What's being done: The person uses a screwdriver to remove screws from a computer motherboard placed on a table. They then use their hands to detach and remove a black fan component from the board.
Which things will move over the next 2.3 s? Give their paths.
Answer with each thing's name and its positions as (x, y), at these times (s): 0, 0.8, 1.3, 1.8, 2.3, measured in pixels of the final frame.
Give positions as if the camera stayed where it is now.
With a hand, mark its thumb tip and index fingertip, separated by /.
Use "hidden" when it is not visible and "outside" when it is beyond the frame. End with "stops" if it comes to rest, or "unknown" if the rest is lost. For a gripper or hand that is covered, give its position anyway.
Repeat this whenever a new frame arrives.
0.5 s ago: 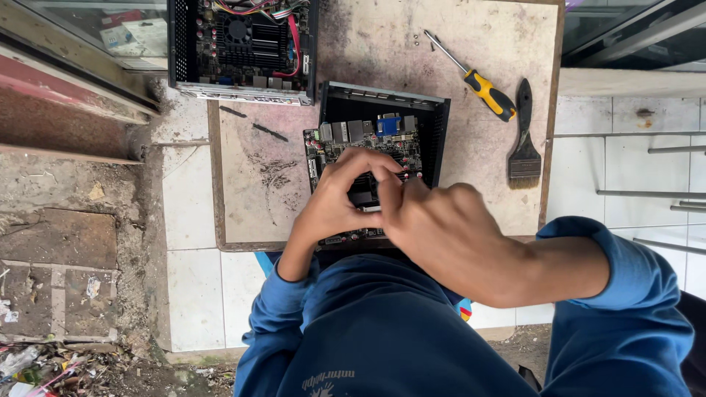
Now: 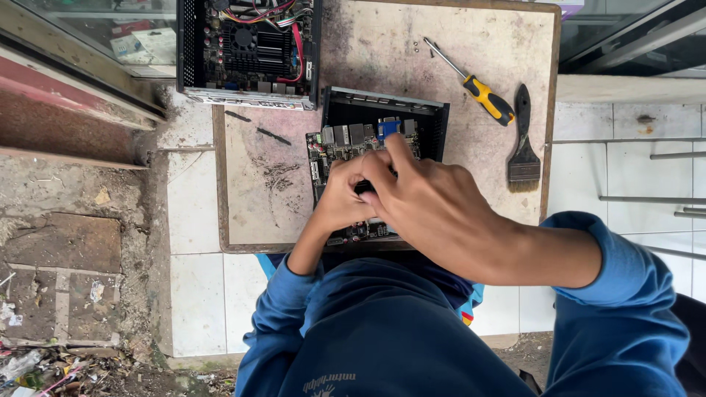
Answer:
yellow and black screwdriver: hidden (401, 189) (408, 197) (411, 209) (385, 204)
left hand: (391, 193)/(395, 166) (379, 205)/(370, 160) (386, 196)/(382, 165) (382, 199)/(381, 167) (380, 197)/(378, 168)
right hand: (366, 192)/(378, 167) (387, 166)/(446, 188) (379, 214)/(412, 181) (381, 224)/(384, 189) (370, 214)/(406, 197)

